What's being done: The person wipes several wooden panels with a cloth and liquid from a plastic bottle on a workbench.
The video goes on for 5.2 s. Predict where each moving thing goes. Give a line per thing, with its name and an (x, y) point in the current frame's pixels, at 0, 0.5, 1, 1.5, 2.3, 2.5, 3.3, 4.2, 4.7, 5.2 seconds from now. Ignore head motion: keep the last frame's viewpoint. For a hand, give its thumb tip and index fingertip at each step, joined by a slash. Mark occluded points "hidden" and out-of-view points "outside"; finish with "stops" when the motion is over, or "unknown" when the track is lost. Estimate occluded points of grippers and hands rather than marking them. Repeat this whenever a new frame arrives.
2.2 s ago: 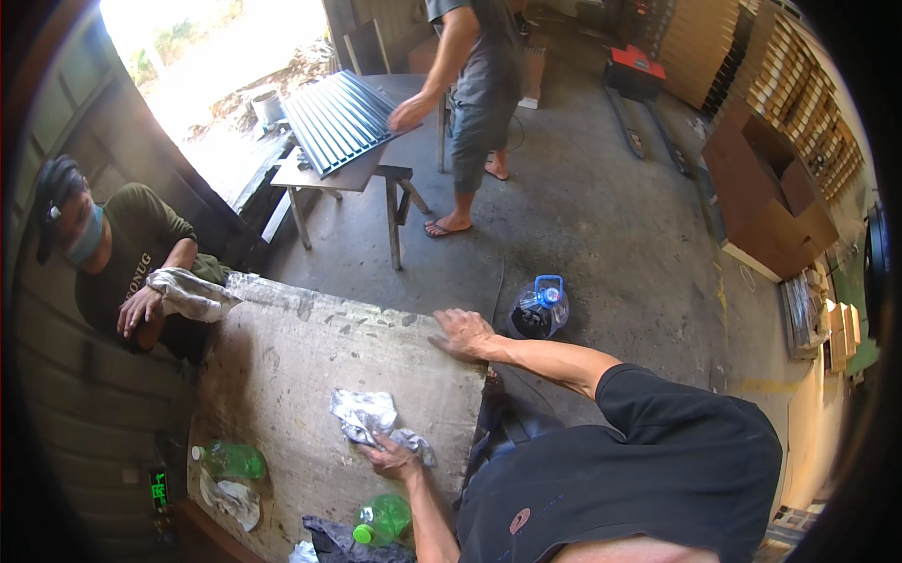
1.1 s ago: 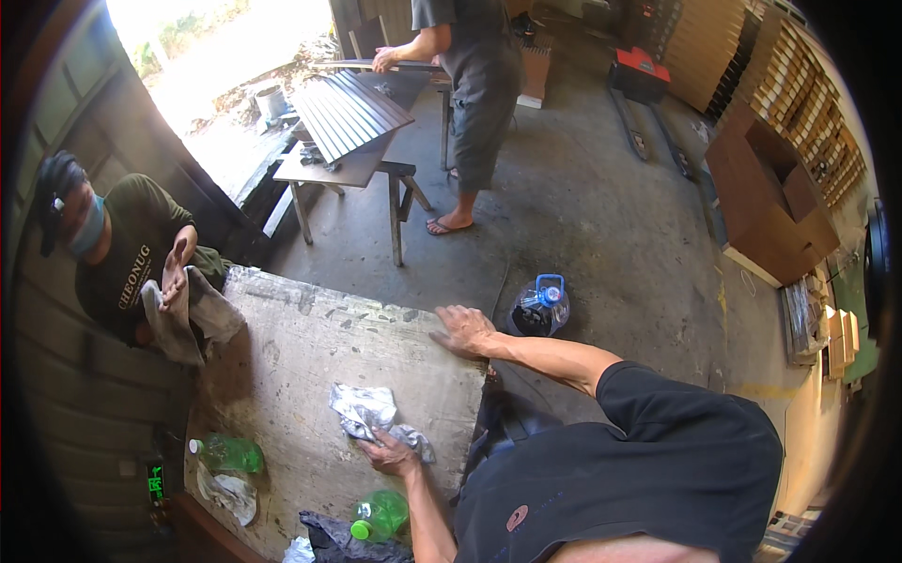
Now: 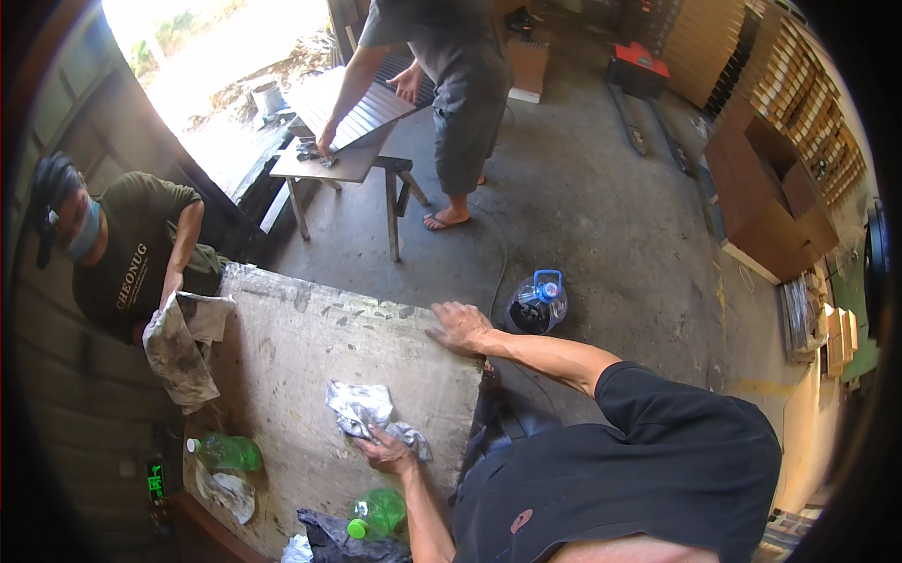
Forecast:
stained white rag: (365, 411) (365, 411) (366, 413) (371, 413) (463, 543) (464, 562) outside (363, 539) (368, 551) (368, 551)
dark grey cloth: (335, 538) (335, 538) (335, 538) (335, 538) (335, 538) (335, 538) outside (497, 475) (456, 466) (444, 402)
left hand: (370, 422)/(348, 428) (370, 422)/(347, 428) (370, 421)/(349, 428) (374, 421)/(358, 427) (463, 553)/(461, 550) outside outside (367, 553)/(354, 557) (435, 479)/(425, 466) (424, 465)/(400, 470)

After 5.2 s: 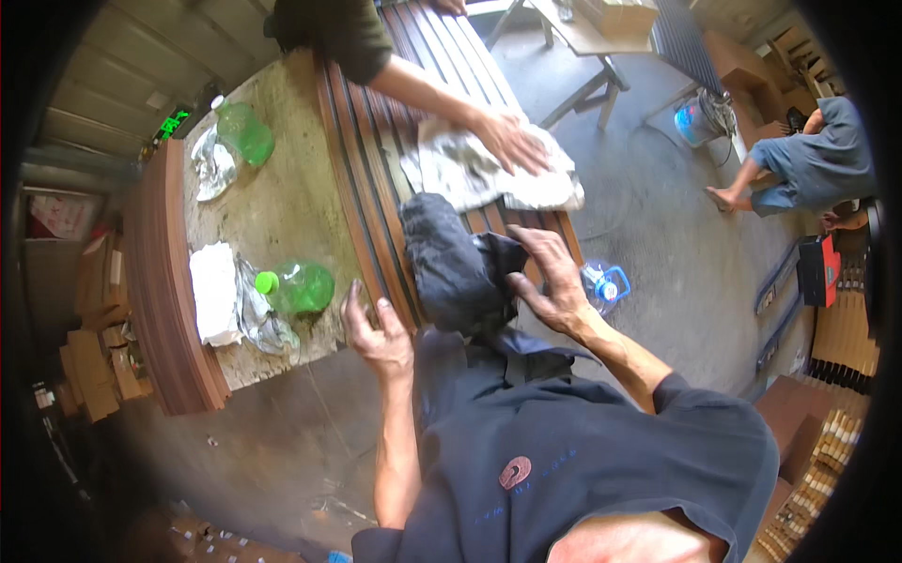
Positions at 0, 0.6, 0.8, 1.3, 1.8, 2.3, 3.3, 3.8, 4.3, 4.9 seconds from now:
dark grey cloth: (458, 267) (378, 215) (366, 217) (338, 164) (372, 138) (393, 181) (491, 192) (408, 266) (390, 272) (373, 225)
left hand: (380, 294)/(359, 277) (400, 296)/(378, 277) (402, 297)/(379, 280) (403, 296)/(380, 277) (399, 296)/(378, 278) (389, 291)/(368, 273) (381, 295)/(361, 278) (383, 295)/(357, 283) (366, 300)/(355, 292) (378, 325)/(368, 310)
right hand: (509, 277)/(510, 230) (384, 219)/(373, 189) (382, 218)/(368, 186) (347, 169)/(339, 139) (375, 146)/(371, 118) (399, 183)/(389, 151) (499, 197)/(488, 166) (431, 275)/(402, 253) (409, 269)/(380, 256) (399, 227)/(374, 215)

